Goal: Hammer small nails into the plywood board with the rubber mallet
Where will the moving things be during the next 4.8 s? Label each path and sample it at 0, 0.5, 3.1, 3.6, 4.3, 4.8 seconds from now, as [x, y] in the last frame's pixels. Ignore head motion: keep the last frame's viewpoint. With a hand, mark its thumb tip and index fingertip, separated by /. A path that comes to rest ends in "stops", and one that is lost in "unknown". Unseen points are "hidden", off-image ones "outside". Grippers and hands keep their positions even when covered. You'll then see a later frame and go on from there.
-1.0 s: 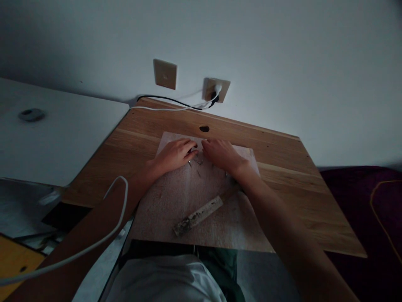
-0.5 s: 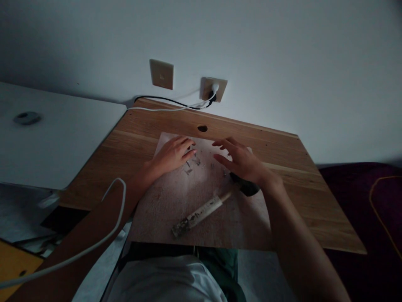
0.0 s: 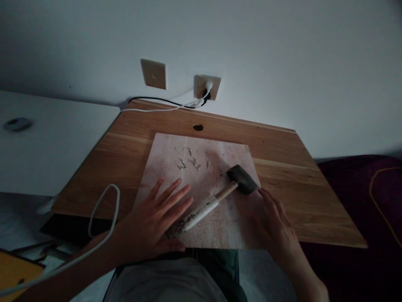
plywood board: [200, 189] [183, 177] [140, 160] [138, 161] [164, 180] [194, 193]
left hand: [184, 245]/[192, 198] [152, 227]/[153, 190] [86, 168]/[84, 163] [89, 171]/[84, 161] unknown
right hand: [252, 208]/[258, 186] [220, 205]/[222, 185] [193, 183]/[188, 177] [188, 192]/[186, 183] [224, 210]/[221, 194] [271, 225]/[265, 202]

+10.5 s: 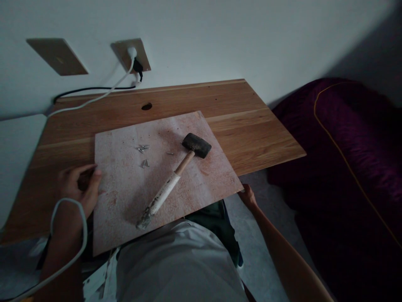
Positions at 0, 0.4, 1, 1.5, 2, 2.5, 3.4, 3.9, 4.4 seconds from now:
left hand: [98, 171]/[96, 165] [99, 172]/[96, 165] [99, 171]/[97, 166] [100, 172]/[97, 165] [99, 172]/[99, 165] [100, 172]/[99, 166] [109, 179]/[109, 170] [33, 101]/[2, 76] unknown

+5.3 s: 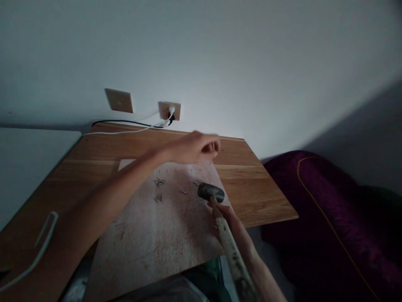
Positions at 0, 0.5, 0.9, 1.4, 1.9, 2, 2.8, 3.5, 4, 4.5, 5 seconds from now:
rubber mallet with white handle: [222, 228] [225, 212] [223, 209] [219, 211] [218, 218] [220, 222] stops
small metal nail: [196, 184] [199, 179] [199, 176] [199, 172] [199, 168] [201, 170] [206, 172] stops
left hand: [212, 151]/[214, 153] [194, 183]/[196, 184] [196, 170]/[199, 171] [195, 167]/[200, 170] [198, 169]/[203, 170] [200, 169]/[205, 171] [202, 173]/[208, 176] [200, 173]/[210, 174] [209, 177]/[206, 173] stops
right hand: [216, 204]/[213, 207] [222, 192]/[223, 191] [218, 190]/[219, 191] [215, 190]/[217, 193] [216, 199]/[216, 199] [217, 202]/[217, 201] [220, 204]/[219, 203] stops

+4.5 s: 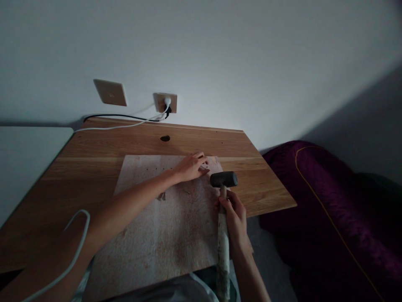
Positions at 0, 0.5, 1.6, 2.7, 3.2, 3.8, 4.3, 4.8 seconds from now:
rubber mallet with white handle: [223, 216] [223, 216] [232, 198] [235, 205] [225, 196] [222, 204] stops
small metal nail: [187, 192] [187, 192] [187, 192] [187, 192] [187, 192] [188, 193] [197, 160] [199, 158]
left hand: [208, 169]/[208, 166] [206, 168]/[207, 167] [207, 174]/[208, 163] [206, 168]/[207, 169] [200, 163]/[206, 156] [186, 194]/[187, 190] [197, 166]/[197, 168] [197, 161]/[200, 163]
right hand: [220, 197]/[219, 195] [220, 197]/[220, 195] [221, 178]/[223, 174] [227, 183]/[228, 182] [216, 176]/[220, 174] [215, 184]/[220, 182] stops

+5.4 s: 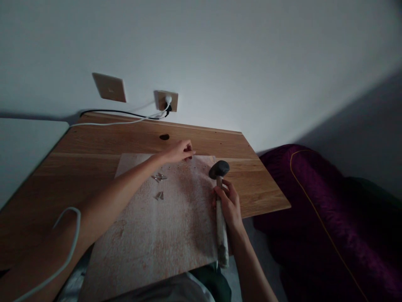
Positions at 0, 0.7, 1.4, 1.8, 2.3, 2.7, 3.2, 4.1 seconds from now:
left hand: [195, 153]/[190, 153] [188, 147]/[184, 147] [182, 152]/[183, 152] stops

